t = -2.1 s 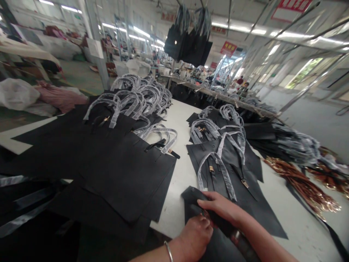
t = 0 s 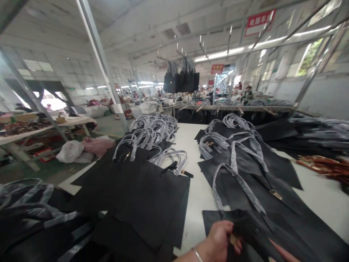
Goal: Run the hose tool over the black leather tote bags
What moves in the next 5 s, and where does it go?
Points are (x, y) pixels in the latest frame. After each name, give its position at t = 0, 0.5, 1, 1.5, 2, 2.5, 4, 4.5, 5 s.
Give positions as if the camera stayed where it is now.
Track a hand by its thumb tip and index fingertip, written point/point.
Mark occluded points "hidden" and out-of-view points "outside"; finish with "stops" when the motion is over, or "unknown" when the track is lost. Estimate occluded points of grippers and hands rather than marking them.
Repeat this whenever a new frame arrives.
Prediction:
black hose tool with flat nozzle: (269, 259) outside (279, 258) (272, 254) outside outside outside outside outside
black leather tote bag: (245, 244) outside outside outside outside (203, 228) outside outside outside
left hand: (237, 227)/(239, 229) (247, 240)/(246, 238) (251, 248)/(245, 238) (248, 250)/(249, 249) (216, 208)/(213, 211) (241, 171)/(240, 176) (258, 261)/(256, 244) stops

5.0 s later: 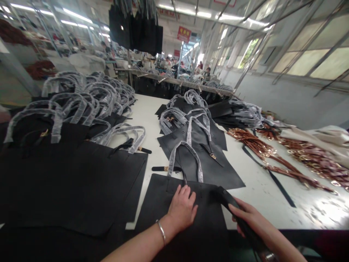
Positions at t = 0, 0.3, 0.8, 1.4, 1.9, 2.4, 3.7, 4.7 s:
black hose tool with flat nozzle: (236, 211) (223, 193) (201, 204) (200, 186) (182, 201) (173, 185) hidden hidden
black leather tote bag: (183, 222) (183, 223) (179, 225) (178, 223) (173, 221) (172, 216) (127, 190) (108, 177)
left hand: (197, 207)/(196, 195) (192, 213)/(194, 197) (182, 216)/(184, 208) (181, 216)/(182, 210) (179, 220)/(178, 222) (180, 217)/(177, 220) (127, 145)/(124, 146) (181, 159)/(171, 150)
right hand: (228, 202)/(225, 196) (218, 191)/(218, 180) (193, 200)/(190, 193) (190, 184)/(191, 173) (173, 202)/(170, 192) (160, 182)/(159, 175) unknown

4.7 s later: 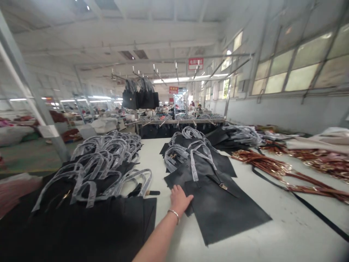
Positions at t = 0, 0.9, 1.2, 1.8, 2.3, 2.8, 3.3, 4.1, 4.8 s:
black hose tool with flat nozzle: hidden hidden outside outside (240, 217) (235, 214) (234, 241) (235, 243) (238, 250)
black leather tote bag: (224, 206) (229, 208) (225, 223) outside (211, 253) (211, 254) outside outside outside

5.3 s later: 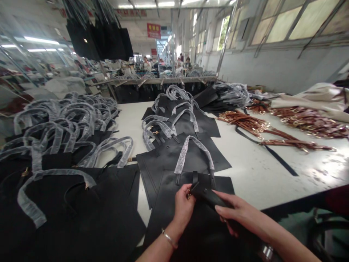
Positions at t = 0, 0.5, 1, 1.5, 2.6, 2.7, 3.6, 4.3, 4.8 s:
black hose tool with flat nozzle: (217, 204) (220, 195) (213, 193) (223, 189) (225, 179) (232, 186) (247, 187) (233, 187) (229, 184)
black leather tote bag: (194, 221) (194, 221) (196, 222) (199, 221) (196, 216) (197, 217) (196, 211) stops
left hand: (198, 192)/(196, 186) (189, 186)/(190, 186) (193, 185)/(196, 188) (181, 166)/(189, 169) (189, 193)/(187, 183) (189, 192)/(185, 180) (189, 191)/(179, 166) stops
right hand: (215, 204)/(207, 189) (219, 199)/(214, 184) (213, 197)/(207, 183) (217, 190)/(214, 178) (216, 176)/(214, 171) (223, 182)/(221, 180) (237, 179)/(238, 182) (224, 183)/(224, 185) (221, 178)/(226, 184)

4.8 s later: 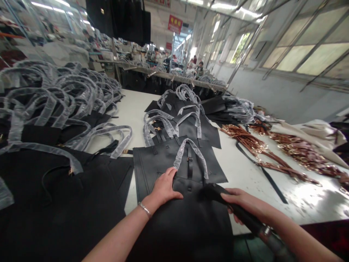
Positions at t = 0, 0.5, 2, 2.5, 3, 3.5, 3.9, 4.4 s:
black hose tool with flat nozzle: (229, 202) (233, 194) (179, 187) (173, 180) (192, 181) (188, 175) (201, 194) (196, 195)
black leather tote bag: (187, 222) (188, 222) (181, 214) (179, 214) (183, 215) (183, 212) (186, 225) (183, 230)
left hand: (183, 198)/(178, 170) (183, 198)/(179, 169) (163, 194)/(166, 194) (162, 192)/(165, 193) (163, 182)/(155, 176) (162, 181)/(155, 174) (168, 194)/(171, 196) (167, 197)/(169, 199)
right hand: (222, 194)/(225, 201) (225, 190)/(224, 190) (170, 184)/(169, 179) (162, 177)/(164, 178) (185, 180)/(184, 172) (180, 172)/(179, 166) (195, 195)/(194, 183) (189, 195)/(190, 182)

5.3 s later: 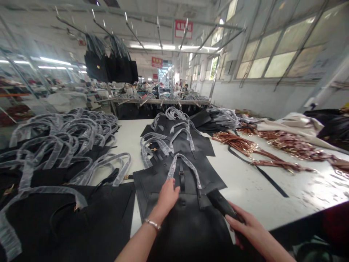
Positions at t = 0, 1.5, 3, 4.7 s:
black hose tool with flat nozzle: (226, 210) (222, 199) (233, 207) (259, 227)
black leather tote bag: (188, 229) (189, 236) (186, 243) hidden
left hand: (175, 188)/(174, 182) (189, 201)/(193, 201) (171, 207)/(162, 194) unknown
right hand: (225, 214)/(223, 201) (218, 198)/(217, 186) (225, 198)/(224, 199) (255, 224)/(250, 213)

